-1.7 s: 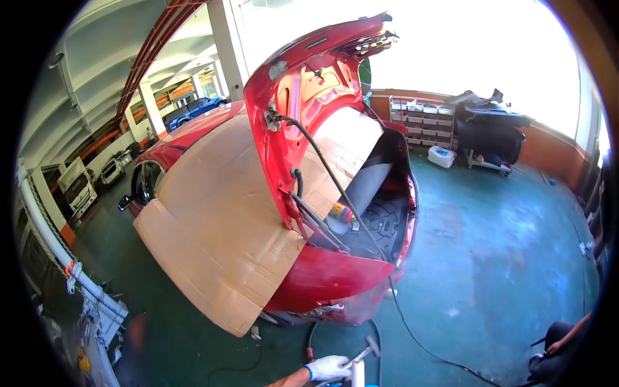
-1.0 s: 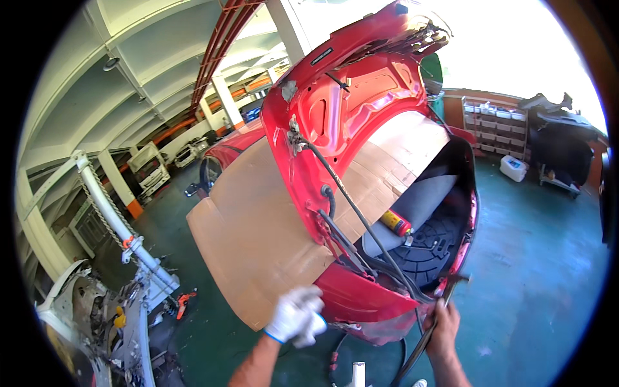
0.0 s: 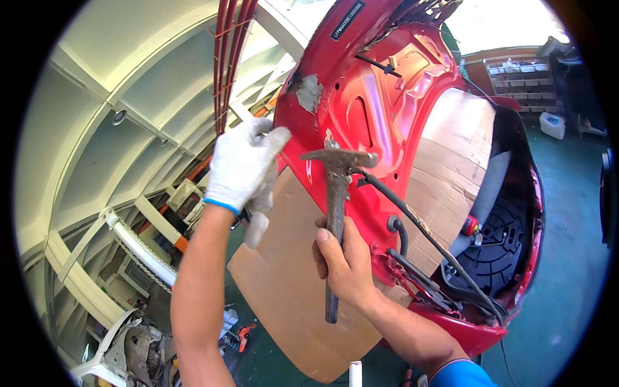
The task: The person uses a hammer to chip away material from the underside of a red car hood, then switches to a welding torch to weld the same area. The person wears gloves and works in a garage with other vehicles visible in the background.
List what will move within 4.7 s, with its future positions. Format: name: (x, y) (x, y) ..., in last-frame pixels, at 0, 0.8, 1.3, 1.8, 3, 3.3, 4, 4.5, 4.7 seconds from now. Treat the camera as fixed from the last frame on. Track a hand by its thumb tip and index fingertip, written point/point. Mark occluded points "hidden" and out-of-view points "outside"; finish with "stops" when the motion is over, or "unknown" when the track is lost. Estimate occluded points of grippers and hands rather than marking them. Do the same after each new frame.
metal hammer: (336, 203) (305, 189) (287, 188) (283, 185) (280, 184) (279, 185) (284, 184) (293, 184) (280, 184)
left hand: (281, 133)/(268, 130) (260, 143)/(264, 123) (252, 148)/(263, 122) (252, 146)/(263, 121) (259, 148)/(267, 127) stops
right hand: (320, 230)/(318, 228) (288, 216)/(290, 207) (267, 207)/(269, 206) (262, 203)/(265, 205) (260, 202)/(267, 204) (261, 202)/(266, 204) (272, 196)/(265, 210) (276, 197)/(269, 208) (266, 194)/(261, 210)

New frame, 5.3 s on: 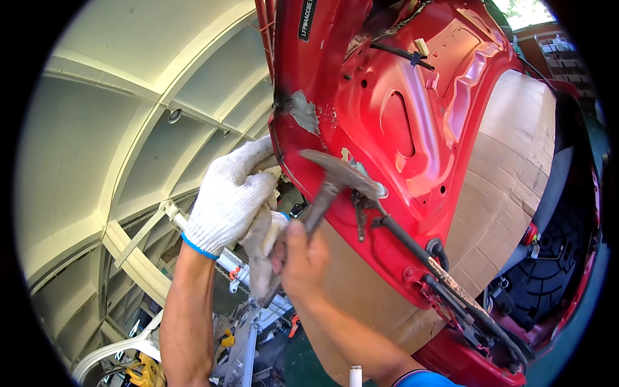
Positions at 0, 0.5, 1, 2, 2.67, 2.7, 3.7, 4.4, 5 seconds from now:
metal hammer: (317, 207) (301, 207) (303, 209) (310, 205) (303, 204) (304, 205) (413, 314) (453, 323) (459, 331)
left hand: (267, 179)/(277, 139) (270, 179)/(278, 144) (267, 179)/(277, 137) (269, 180)/(276, 140) (270, 181)/(275, 144) (271, 180)/(274, 143) (288, 152)/(293, 149) (284, 150)/(292, 158) (288, 169)/(287, 151)
right hand: (285, 218)/(280, 233) (283, 218)/(279, 235) (282, 222)/(282, 236) (288, 217)/(284, 229) (287, 217)/(285, 229) (286, 217)/(285, 228) (383, 334)/(376, 323) (407, 346)/(405, 331) (415, 352)/(412, 342)

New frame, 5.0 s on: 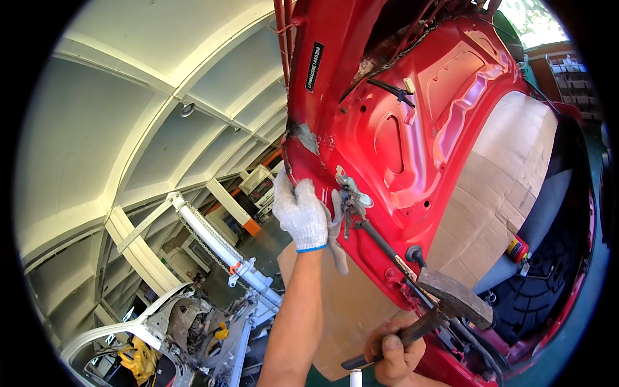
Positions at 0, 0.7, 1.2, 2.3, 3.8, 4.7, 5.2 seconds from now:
metal hammer: (424, 324) (428, 338) (434, 352) (529, 334) hidden hidden hidden
left hand: (295, 178)/(295, 162) (289, 166)/(290, 162) (290, 167)/(291, 158) outside outside outside outside
right hand: (384, 336)/(384, 329) (388, 350)/(389, 343) (394, 365)/(396, 360) (533, 343)/(532, 342) outside outside outside

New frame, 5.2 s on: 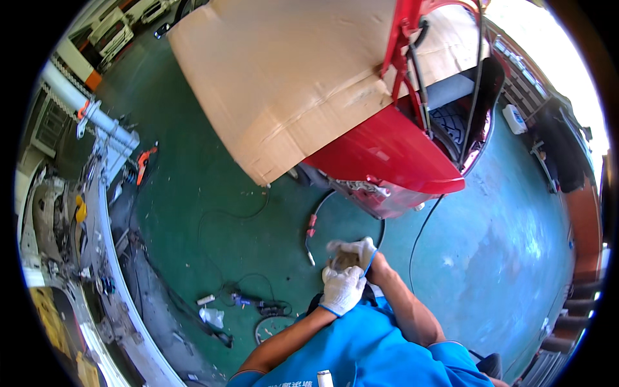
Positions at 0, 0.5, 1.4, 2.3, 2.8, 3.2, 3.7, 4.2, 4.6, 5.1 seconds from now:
welding torch with red handle: (310, 231) (310, 231) (308, 235) (283, 287) (323, 221) (491, 124) (511, 38) (486, 18) (479, 6) (470, 6)
left hand: (364, 278)/(359, 274) (359, 270)/(355, 266) (328, 284)/(330, 286) (312, 319)/(309, 316) (178, 250)/(176, 245) (560, 120)/(570, 98) (528, 28)/(524, 17) (501, 10)/outside (496, 8)/outside unknown
right hand: (346, 248)/(336, 250) (324, 249)/(315, 249) (314, 224)/(307, 222) (294, 291)/(295, 282) (352, 254)/(342, 223) (504, 164)/(483, 122) (515, 42)/(500, 34) (497, 24)/(482, 20) (489, 22)/(474, 18) (477, 23)/(463, 18)

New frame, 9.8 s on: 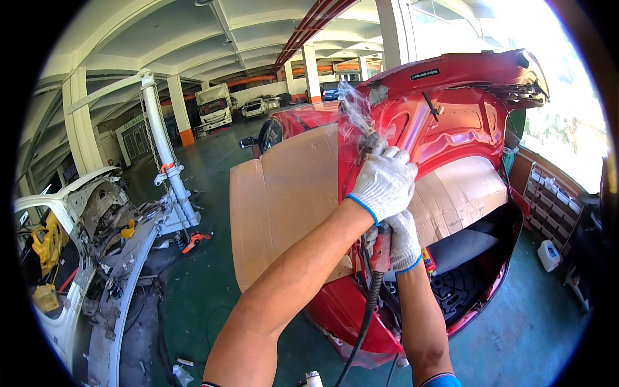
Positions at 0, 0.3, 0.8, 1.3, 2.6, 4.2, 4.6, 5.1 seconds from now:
welding torch with red handle: (383, 193) (383, 193) (382, 194) (419, 239) (395, 228) (379, 194) stops
left hand: (411, 183)/(406, 172) (411, 183)/(406, 171) (410, 184)/(405, 174) (334, 350)/(341, 333) (382, 264)/(385, 226) (386, 203)/(377, 170) stops
right hand: (384, 209)/(377, 207) (383, 209)/(376, 207) (383, 210)/(376, 206) (404, 275)/(397, 258) (384, 268)/(380, 250) (383, 207)/(364, 198) stops

